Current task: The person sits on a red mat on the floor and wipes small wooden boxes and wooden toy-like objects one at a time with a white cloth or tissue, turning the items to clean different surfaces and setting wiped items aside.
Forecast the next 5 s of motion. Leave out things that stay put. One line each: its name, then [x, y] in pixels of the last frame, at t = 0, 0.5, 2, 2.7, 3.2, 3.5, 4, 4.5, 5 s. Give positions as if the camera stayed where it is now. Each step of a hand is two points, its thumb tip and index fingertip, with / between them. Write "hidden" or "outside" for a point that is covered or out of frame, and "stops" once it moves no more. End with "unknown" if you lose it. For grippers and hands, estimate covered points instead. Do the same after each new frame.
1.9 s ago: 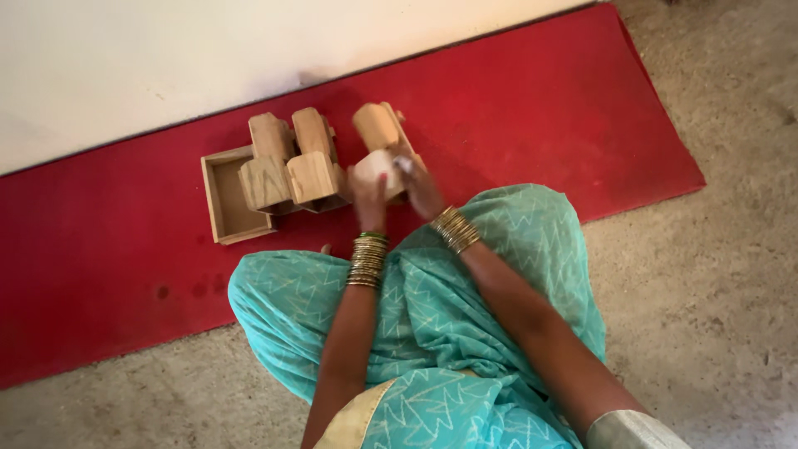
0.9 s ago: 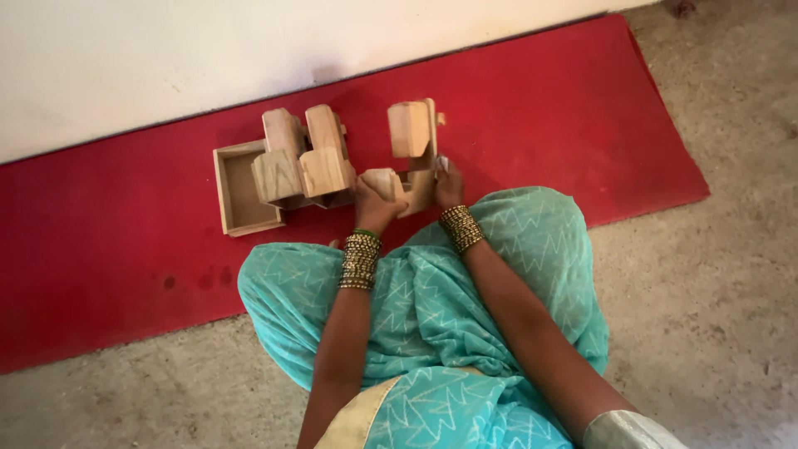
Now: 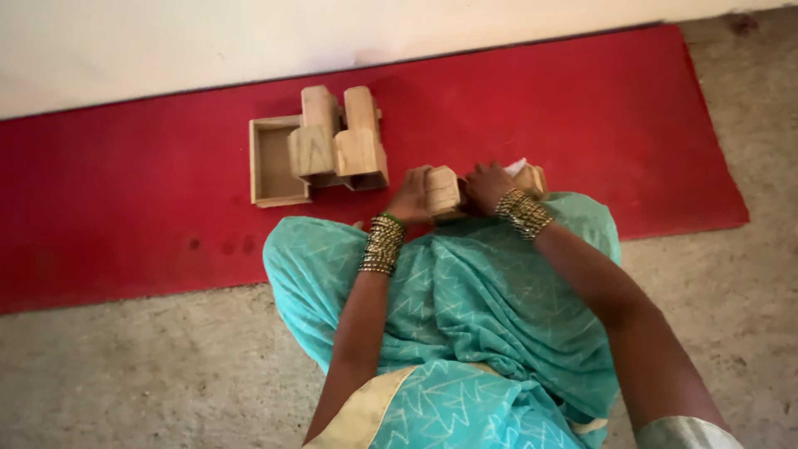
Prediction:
wooden toy truck: [476, 193] [472, 191] [460, 156] [425, 130] [429, 133] [429, 131] [419, 130] [423, 128] [439, 137]
white wiping cloth: [515, 167] [500, 154] hidden [478, 113] [478, 141] [479, 138] [475, 149] [408, 180] [459, 152]
left hand: [452, 207]/[439, 157] [438, 208]/[417, 157] [424, 189]/[420, 145] [403, 178]/[407, 149] [405, 172]/[412, 147] [405, 176]/[412, 147] [407, 169]/[413, 166] [393, 161]/[424, 155] [425, 169]/[420, 160]
right hand: [459, 206]/[465, 187] [489, 156]/[496, 168] [498, 125]/[477, 137] [479, 142]/[484, 129] [484, 153]/[478, 133] [484, 150]/[480, 132] [472, 158]/[481, 142] [419, 205]/[407, 196] [458, 186]/[447, 165]

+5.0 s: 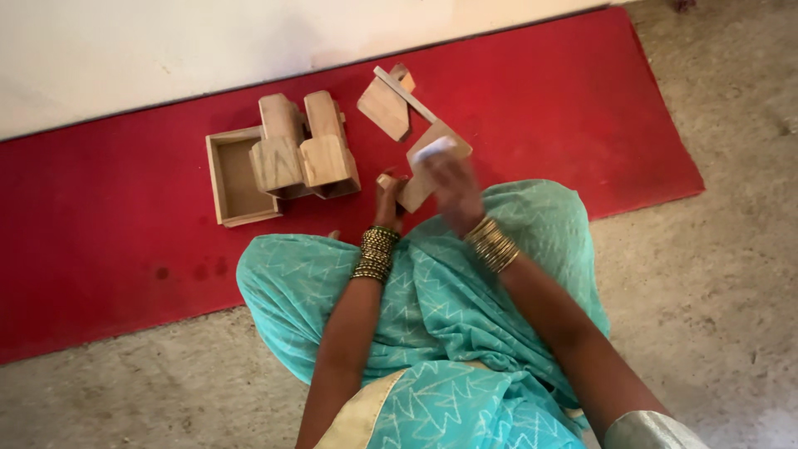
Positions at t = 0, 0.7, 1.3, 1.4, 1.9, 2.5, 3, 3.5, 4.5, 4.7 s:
wooden toy truck: [411, 137] [413, 137] [453, 164] [452, 162] [450, 155] [450, 158] [440, 153] [429, 142] [405, 138] [405, 136]
white wiping cloth: [434, 151] [461, 145] [491, 143] [490, 143] [489, 138] [493, 136] [483, 153] [479, 151] [441, 172] [407, 196]
left hand: [401, 170]/[395, 161] [392, 178]/[391, 158] [424, 194]/[421, 160] [426, 193]/[420, 157] [416, 200]/[401, 152] [413, 202]/[401, 153] [400, 193]/[401, 150] [393, 185]/[397, 151] [402, 173]/[373, 155] [400, 169]/[376, 161]
right hand: [436, 185]/[424, 166] [475, 153]/[463, 142] [503, 138]/[496, 128] [497, 137]/[491, 126] [492, 138]/[496, 134] [495, 138]/[499, 127] [480, 145]/[477, 140] [483, 143]/[479, 137] [436, 170]/[433, 162] [414, 198]/[409, 179]

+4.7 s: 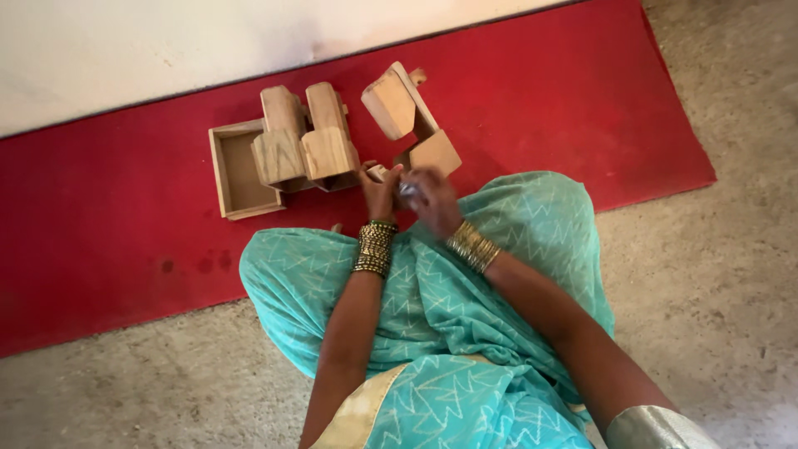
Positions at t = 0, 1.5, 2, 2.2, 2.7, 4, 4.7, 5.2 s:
wooden toy truck: [407, 128] [415, 122] [423, 123] [418, 126] [411, 123] [436, 142] [475, 167] [429, 138]
white wiping cloth: [408, 190] [444, 143] [437, 136] [434, 132] [427, 124] hidden [489, 117] [470, 140]
left hand: [401, 162]/[377, 154] [423, 173]/[406, 132] [390, 170]/[378, 143] [396, 169]/[387, 146] [410, 165]/[412, 147] [421, 192]/[387, 144] [455, 193]/[443, 147] [431, 173]/[399, 139]
right hand: [415, 192]/[410, 173] [440, 141]/[437, 135] [405, 172]/[409, 162] [396, 186]/[397, 168] [418, 131]/[430, 102] [423, 149]/[427, 121] [472, 118]/[480, 132] [461, 116]/[461, 122]

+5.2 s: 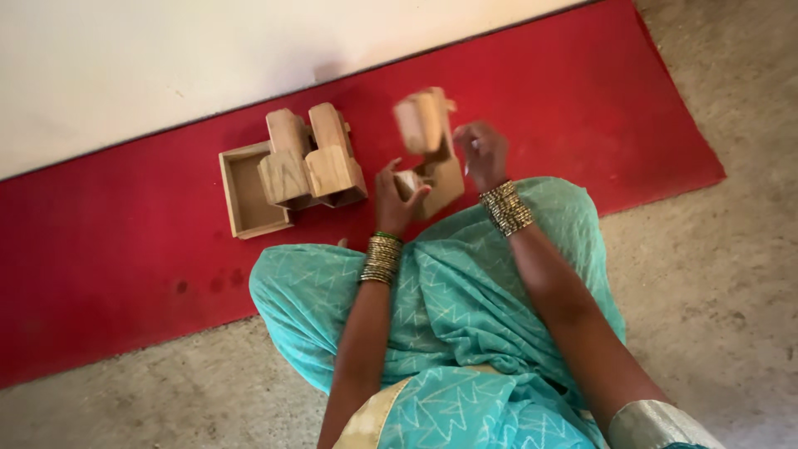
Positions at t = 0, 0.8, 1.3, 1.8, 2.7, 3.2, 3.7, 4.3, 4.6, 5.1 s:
wooden toy truck: [426, 152] [426, 135] [460, 122] [543, 94] [546, 103] stops
wooden toy truck: [334, 157] [334, 157] [337, 153] [355, 155] [423, 158] [400, 160] [402, 156] [396, 145] [422, 163] [443, 176]
white wiping cloth: [468, 152] [468, 175] [488, 155] [513, 149] [464, 149] [434, 149] [449, 146] [440, 156] [454, 138] [428, 142]
left hand: [432, 186]/[398, 155] [375, 172]/[357, 138] [337, 170]/[327, 133] [358, 173]/[343, 140] [418, 178]/[384, 143] [393, 177]/[358, 144] [394, 170]/[360, 148] [385, 173]/[362, 140] [421, 200]/[430, 186] [446, 216]/[465, 197]
right hand: [456, 129]/[457, 135] [454, 137]/[452, 149] [496, 111]/[495, 111] [533, 105]/[532, 106] [399, 187]/[414, 154] [435, 148]/[432, 139] [453, 150]/[439, 155] [448, 161]/[436, 155] [466, 133]/[459, 123] [436, 179]/[425, 174]

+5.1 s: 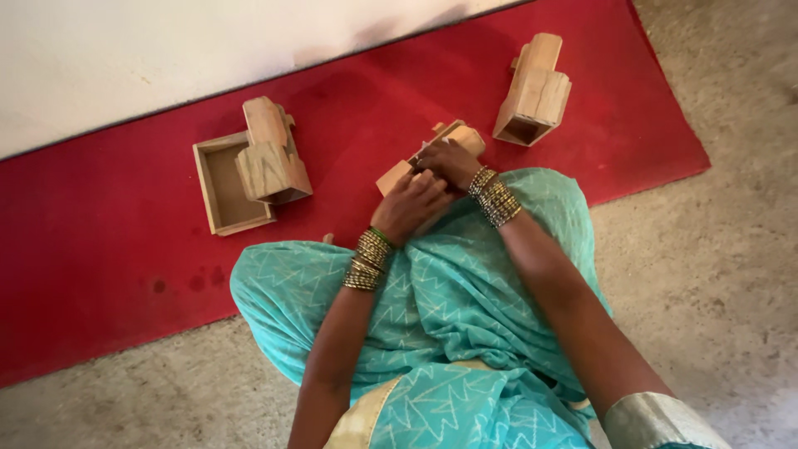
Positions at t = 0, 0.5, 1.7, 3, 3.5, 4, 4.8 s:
wooden toy truck: [430, 168] [411, 155] [386, 141] [499, 103] [544, 88] [532, 78] [537, 75]
wooden toy truck with dark grain: [272, 155] [272, 155] [272, 155] [272, 155] [272, 155] [276, 150] [386, 150]
white wiping cloth: [414, 134] [390, 137] [409, 181] [492, 143] [539, 124] [531, 116] [474, 139]
left hand: [434, 211]/[453, 192] [391, 184]/[412, 159] [398, 175]/[348, 135] [408, 195]/[407, 156] [343, 179]/[345, 150] [301, 162]/[246, 135] [385, 164]/[347, 139]
right hand: [423, 172]/[412, 168] [414, 163]/[401, 157] [417, 171]/[410, 168] [509, 105]/[504, 96] [570, 75]/[563, 74] [556, 68]/[546, 64] [488, 103]/[486, 95]

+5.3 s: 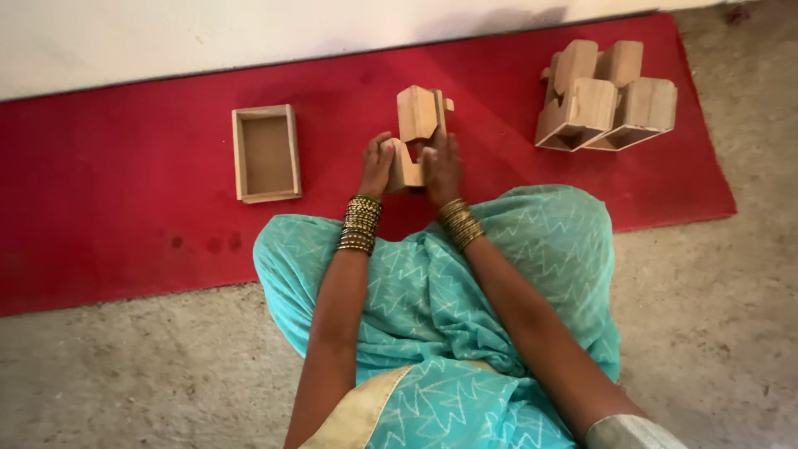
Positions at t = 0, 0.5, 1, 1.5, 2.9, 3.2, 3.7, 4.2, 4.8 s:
wooden toy truck with dark grain: [416, 140] [414, 143] [414, 153] [399, 158] [397, 145] [398, 146] [411, 130] [408, 155] [402, 168]
white wiping cloth: [424, 157] [439, 162] [452, 176] [440, 154] [430, 130] [410, 179] [462, 136] [423, 166] [456, 152]
left hand: [396, 132]/[392, 118] [384, 127]/[382, 127] [402, 139]/[392, 159] [387, 144]/[400, 136] [396, 131]/[404, 120] [397, 129]/[403, 119] [361, 129]/[378, 118] [358, 125]/[374, 130] [351, 120]/[367, 126]
right hand: [424, 137]/[437, 116] [439, 144]/[444, 139] [464, 139]/[455, 146] [467, 110]/[460, 126] [443, 125]/[444, 120] [411, 166]/[414, 160] [473, 123]/[475, 118] [431, 153]/[436, 141] [462, 141]/[459, 135]

